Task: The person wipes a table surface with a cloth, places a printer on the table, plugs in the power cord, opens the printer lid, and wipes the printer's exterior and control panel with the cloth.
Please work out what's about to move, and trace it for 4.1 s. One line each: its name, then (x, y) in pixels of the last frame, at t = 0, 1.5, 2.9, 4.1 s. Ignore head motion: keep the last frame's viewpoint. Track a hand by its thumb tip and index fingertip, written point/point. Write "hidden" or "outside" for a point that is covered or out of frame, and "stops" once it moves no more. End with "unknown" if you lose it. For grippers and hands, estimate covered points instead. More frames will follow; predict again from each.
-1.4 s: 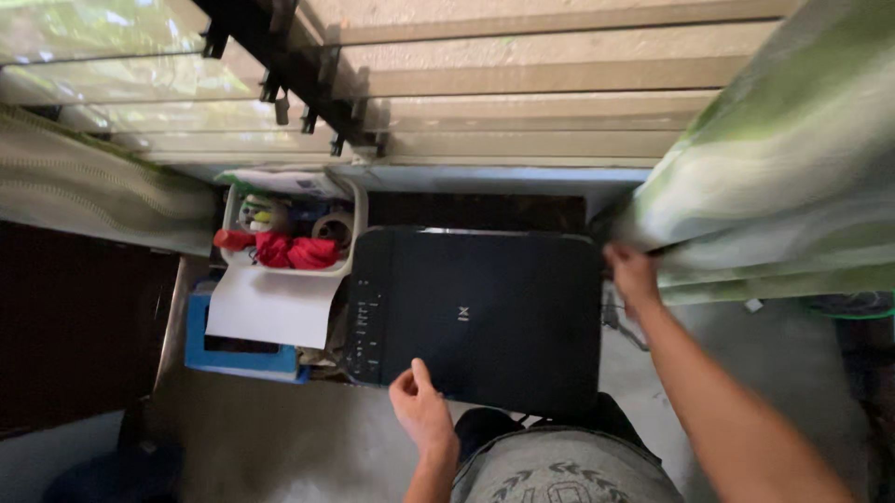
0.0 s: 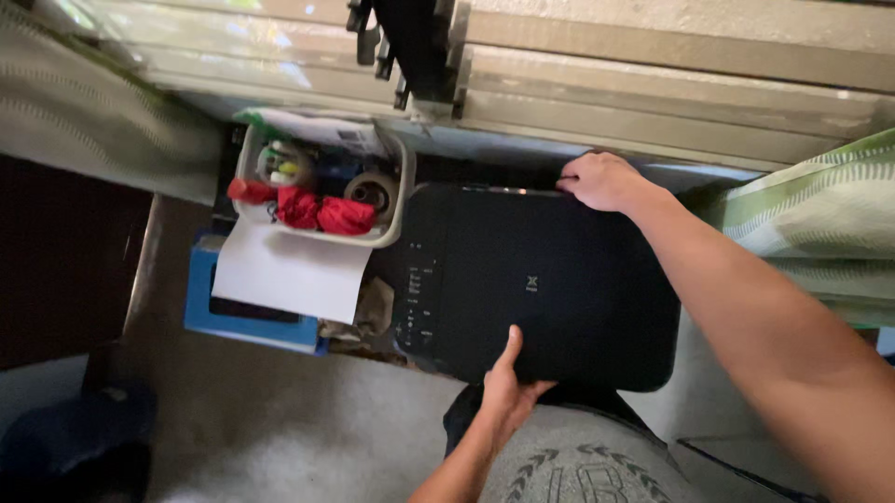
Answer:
black printer: (537, 286) (539, 267) (528, 264) (533, 259)
left hand: (512, 330)/(534, 341) (509, 310)/(524, 326) (511, 314)/(528, 324) (562, 345)/(566, 351)
right hand: (560, 183)/(565, 184) (573, 166)/(580, 171) (664, 232)/(659, 214) (646, 237)/(647, 224)

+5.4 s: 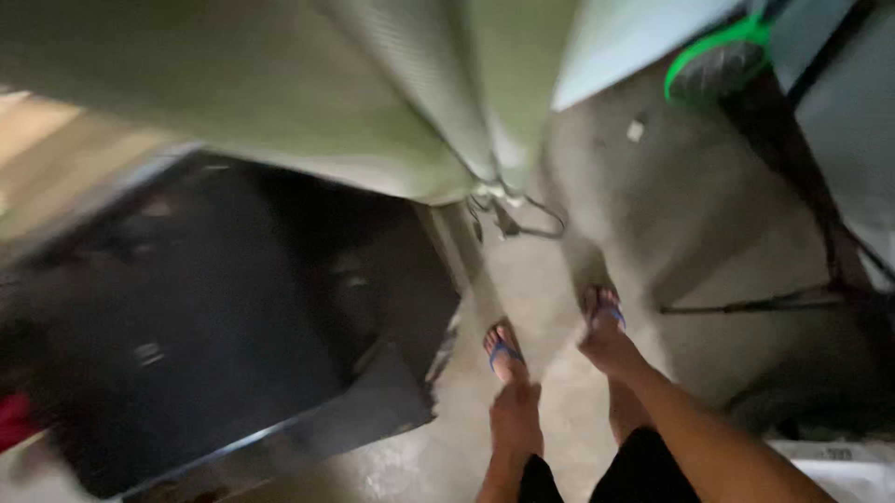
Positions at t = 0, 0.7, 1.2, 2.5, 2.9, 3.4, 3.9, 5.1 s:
black power cord: (529, 224) (529, 224) (562, 230) (535, 171) (535, 176) (542, 197) (542, 171) (542, 171)
left hand: (533, 390)/(523, 379) (531, 291)/(525, 294) (547, 228)/(538, 223) (528, 188)/(499, 182) (527, 189)/(502, 183) (523, 193)/(499, 188) (558, 253)/(549, 256) outside
right hand: (581, 343)/(590, 321) (521, 258)/(520, 253) (561, 219)/(562, 215) (517, 142)/(520, 138) (516, 135)/(517, 140) (517, 128)/(521, 132) (599, 234)/(602, 241) outside

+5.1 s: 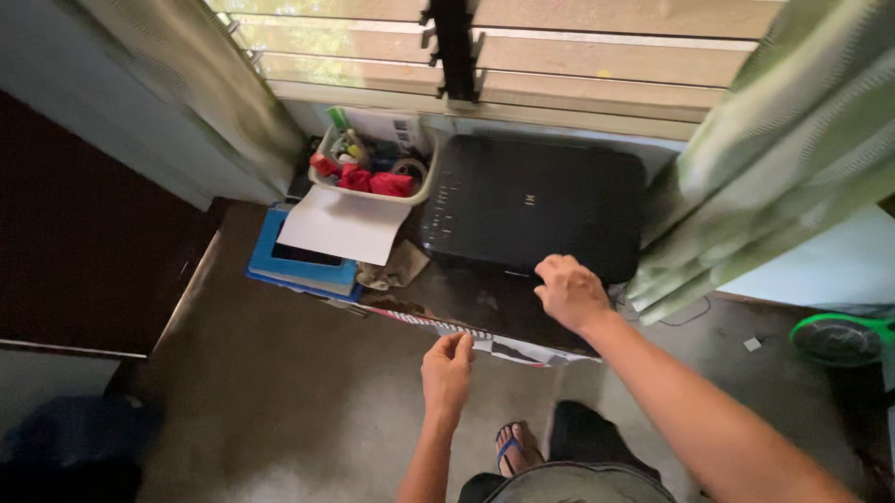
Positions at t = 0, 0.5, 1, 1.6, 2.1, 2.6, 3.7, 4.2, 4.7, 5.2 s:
printer scanner lid: (548, 203) (541, 195) (552, 123) (582, 79) (578, 97) stops
left hand: (470, 337)/(472, 338) (451, 294)/(449, 294) (455, 235)/(454, 237) (443, 202)/(439, 199) (442, 178)/(442, 166) (437, 183)/(443, 170) (444, 193)/(444, 199) (495, 262)/(517, 242) (487, 231)/(473, 158) (487, 258)/(457, 173)
right hand: (538, 290)/(541, 273) (516, 256)/(505, 237) (540, 111)/(542, 110) (552, 67)/outside (505, 193)/(526, 155) (508, 213)/(529, 181) (495, 213)/(507, 199) (440, 196)/(436, 184) (445, 233)/(466, 221) (450, 265)/(463, 250)

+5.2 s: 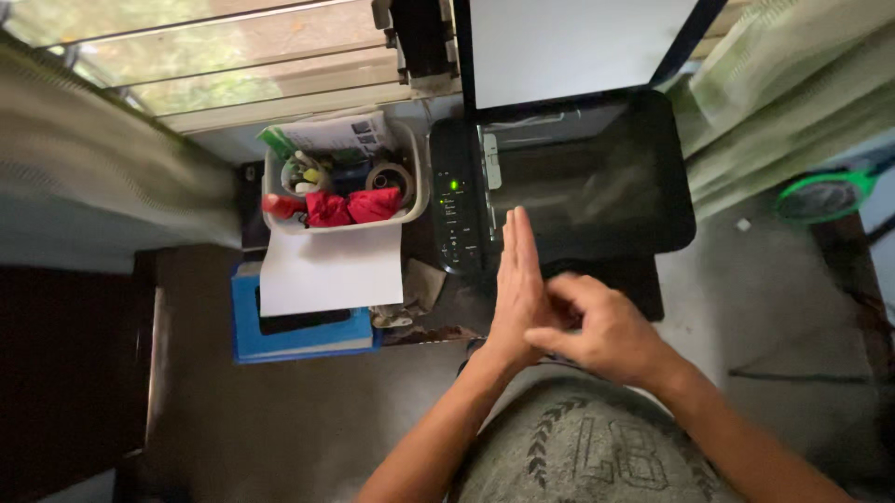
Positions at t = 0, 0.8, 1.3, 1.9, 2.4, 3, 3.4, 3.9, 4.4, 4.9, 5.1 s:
white sheet of paper: (331, 270) (331, 270) (331, 270) (328, 271) (407, 309) (576, 382) (686, 249) (575, 329) (283, 364) (321, 296) (315, 288)
left hand: (576, 303)/(510, 211) (627, 350)/(513, 286) (540, 323)/(505, 287) (382, 277)/(396, 282) (431, 326)/(439, 339) (564, 421)/(538, 332) (412, 320)/(411, 331) (449, 316)/(501, 334) (263, 361)/(273, 342) (313, 319)/(319, 326) (307, 306)/(316, 314)
right hand: (544, 334)/(545, 304) (619, 379)/(594, 368) (589, 328)/(571, 321) (538, 338)/(536, 345) (498, 359)/(497, 305) (583, 347)/(572, 334) (770, 226)/(764, 214) (608, 304)/(604, 298) (370, 363)/(353, 346) (479, 363)/(482, 339) (523, 362)/(528, 345)

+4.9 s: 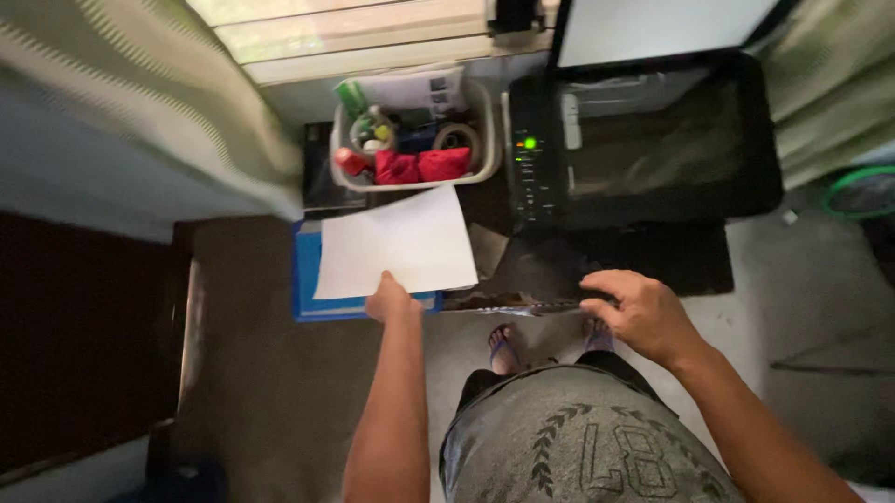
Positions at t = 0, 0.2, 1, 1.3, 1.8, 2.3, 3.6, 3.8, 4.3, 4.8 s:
black printer paper tray: hidden hidden hidden hidden hidden (622, 228) (611, 266) (605, 272) stops
left hand: (385, 272)/(388, 281) (381, 259)/(386, 269) (601, 291)/(594, 295) (632, 284)/(625, 287) (647, 290)/(633, 288) (675, 271)/(644, 226) (662, 316)/(632, 277) (653, 316)/(621, 286) (650, 298)/(626, 282) (652, 316)/(628, 300)
right hand: (584, 304)/(584, 282) (620, 309)/(623, 295) (652, 277)/(662, 222) (663, 278)/(667, 223) (691, 303)/(687, 258) (738, 289)/(736, 244) (725, 308)/(721, 268) (730, 310)/(727, 271) (723, 312)/(719, 279) (720, 315)/(718, 286)

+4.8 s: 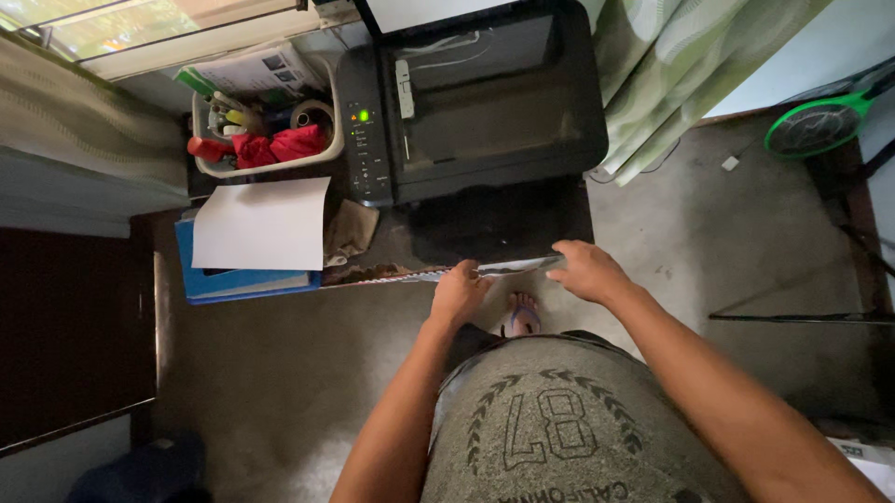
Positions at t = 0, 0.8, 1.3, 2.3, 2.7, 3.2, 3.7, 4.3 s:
black printer front cover: (489, 187) (489, 187) (484, 186) (501, 220) stops
left hand: (491, 279)/(476, 264) (470, 292)/(456, 279) (419, 317)/(410, 300) (424, 319)/(415, 303) (428, 319)/(420, 302) (473, 304)/(466, 289) (511, 289)/(499, 281) (499, 296)/(488, 289)
right hand: (551, 273)/(558, 244) (492, 247)/(492, 197) (480, 242)/(473, 178) (471, 301)/(492, 244) (486, 306)/(496, 275) (534, 292)/(547, 262) (562, 205)/(553, 200) (565, 176)/(554, 171)

